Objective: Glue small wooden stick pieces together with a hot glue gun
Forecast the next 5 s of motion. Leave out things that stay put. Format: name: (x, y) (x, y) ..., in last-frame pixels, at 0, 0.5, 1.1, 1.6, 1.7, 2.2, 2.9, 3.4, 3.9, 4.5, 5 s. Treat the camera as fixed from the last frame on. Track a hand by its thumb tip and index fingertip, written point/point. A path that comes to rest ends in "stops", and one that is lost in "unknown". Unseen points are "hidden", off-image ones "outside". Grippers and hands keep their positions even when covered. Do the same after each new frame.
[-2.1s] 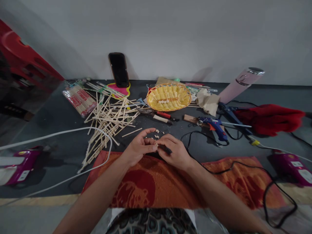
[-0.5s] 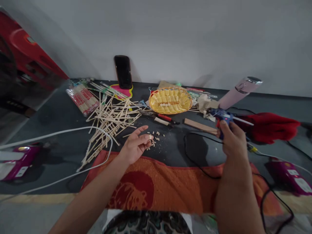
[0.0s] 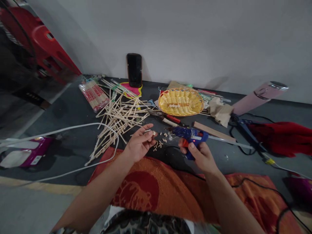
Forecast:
blue hot glue gun: (191, 137) (182, 140) (182, 140) (183, 140) (183, 140) (183, 139) (183, 140) (216, 130) (223, 132) (227, 135) (227, 135)
small block of glued wooden stick pieces: (154, 133) (154, 134) (155, 134) (155, 134) (155, 134) (156, 136) (156, 136) (156, 136) (156, 135) (156, 135) (161, 140)
left hand: (153, 133)/(152, 126) (153, 133)/(152, 126) (154, 134)/(153, 126) (153, 134)/(153, 126) (154, 134)/(153, 126) (155, 136)/(154, 126) (155, 136)/(154, 127) (155, 136)/(155, 127) (154, 135)/(154, 126) (154, 134)/(153, 126) (159, 140)/(158, 131)
right hand: (189, 143)/(182, 144) (182, 147)/(178, 149) (182, 148)/(178, 150) (182, 148)/(177, 150) (182, 147)/(177, 149) (182, 147)/(178, 149) (183, 147)/(178, 148) (219, 131)/(212, 133) (227, 134)/(230, 135) (161, 148)/(163, 146) (172, 144)/(169, 143)

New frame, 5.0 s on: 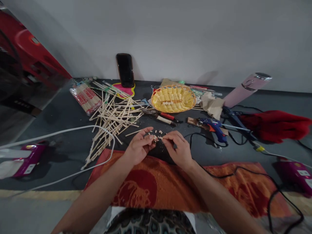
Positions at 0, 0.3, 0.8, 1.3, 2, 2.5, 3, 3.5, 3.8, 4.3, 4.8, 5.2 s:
small block of glued wooden stick pieces: (155, 138) (157, 139) (157, 140) (157, 141) (158, 141) (158, 142) (159, 145) stops
left hand: (153, 137)/(152, 129) (155, 139)/(154, 131) (156, 140)/(154, 131) (156, 140)/(154, 130) (157, 141)/(155, 131) (157, 141)/(155, 131) (158, 143)/(158, 132) stops
right hand: (165, 140)/(162, 140) (164, 143)/(161, 142) (162, 143)/(160, 143) (164, 144)/(162, 143) (162, 145)/(160, 144) (163, 145)/(161, 145) (161, 150)/(158, 142) stops

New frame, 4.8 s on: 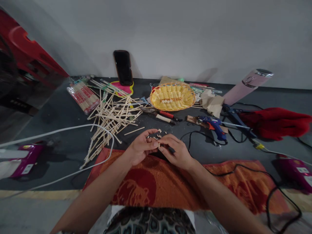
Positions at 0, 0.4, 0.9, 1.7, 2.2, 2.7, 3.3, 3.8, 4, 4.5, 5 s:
blue hot glue gun: (214, 125) (214, 125) (214, 125) (238, 111) (185, 132) (178, 136) (178, 135) (177, 136) (177, 136) (190, 131) (215, 125)
small block of glued wooden stick pieces: (159, 145) (159, 145) (157, 141) (151, 133) stops
left hand: (158, 144)/(157, 132) (158, 144)/(157, 132) (155, 139)/(153, 128) (149, 134)/(148, 124) stops
right hand: (161, 148)/(157, 143) (161, 149)/(157, 143) (185, 130)/(183, 124) (236, 120)/(233, 118) (185, 141)/(179, 142) (181, 143)/(178, 150) (180, 144)/(177, 149) (180, 143)/(177, 149) (180, 144)/(177, 150) (197, 130)/(188, 138) (214, 124)/(213, 128)

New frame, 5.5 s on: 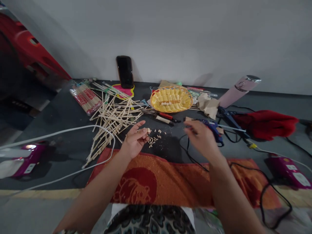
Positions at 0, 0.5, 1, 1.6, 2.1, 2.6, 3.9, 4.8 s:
small block of glued wooden stick pieces: (148, 131) (148, 130) (156, 137) (156, 137) (157, 138) (157, 141) (157, 145) (168, 135)
left hand: (146, 130)/(145, 122) (146, 130)/(145, 122) (154, 137)/(152, 126) (155, 137)/(153, 127) (156, 138)/(153, 127) (155, 139)/(156, 129) (157, 143)/(158, 131) (154, 139)/(153, 128)
right hand: (187, 130)/(184, 125) (156, 142)/(154, 142) (164, 137)/(161, 138) (162, 140)/(160, 140) (162, 141)/(160, 141) (161, 141)/(158, 138) (159, 148)/(157, 143) (169, 136)/(167, 134)

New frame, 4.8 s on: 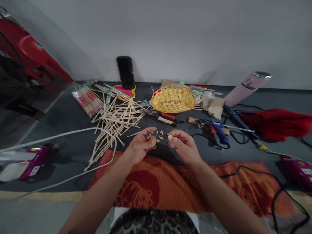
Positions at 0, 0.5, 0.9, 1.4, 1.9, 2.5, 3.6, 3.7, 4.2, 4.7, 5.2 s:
small block of glued wooden stick pieces: (170, 137) (166, 140) (166, 140) (161, 143) (160, 144) (160, 143) (155, 138) (154, 138) (151, 146) (152, 142) (151, 142)
left hand: (156, 141)/(155, 130) (156, 141)/(156, 131) (156, 139)/(154, 129) (160, 143)/(158, 132) (159, 143)/(159, 132) (157, 142)/(157, 131) (154, 140)/(154, 130) (153, 140)/(152, 130) (151, 146)/(151, 135) (151, 143)/(152, 133) (148, 141)/(149, 131)
right hand: (172, 138)/(169, 136) (169, 142)/(166, 139) (169, 142)/(166, 139) (164, 146)/(161, 142) (163, 148)/(160, 143) (164, 146)/(161, 142) (173, 139)/(173, 143) (179, 139)/(180, 145) (190, 163)/(195, 173) (188, 155)/(184, 145) (184, 132)/(179, 130)

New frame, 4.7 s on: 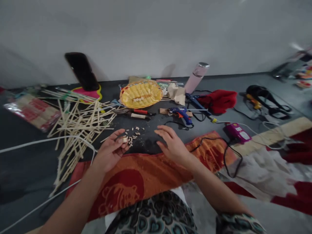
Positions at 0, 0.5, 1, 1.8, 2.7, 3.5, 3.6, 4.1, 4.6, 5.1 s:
blue hot glue gun: (183, 114) (183, 114) (183, 114) (183, 114) (183, 114) (181, 109) (181, 108) (149, 132) (146, 134) (146, 134)
small block of glued wooden stick pieces: (125, 140) (124, 139) (126, 140) (127, 143) (126, 140) (125, 139) (123, 139) (119, 138) stops
left hand: (123, 141)/(123, 131) (121, 139)/(121, 130) (123, 140)/(124, 132) (125, 143)/(127, 134) (124, 140)/(124, 134) (122, 139)/(123, 136) (121, 139)/(122, 136) (116, 138)/(117, 133) stops
right hand: (161, 141)/(155, 134) (154, 123)/(149, 122) (175, 123)/(177, 124) (134, 146)/(131, 145) (155, 125)/(152, 124) unknown

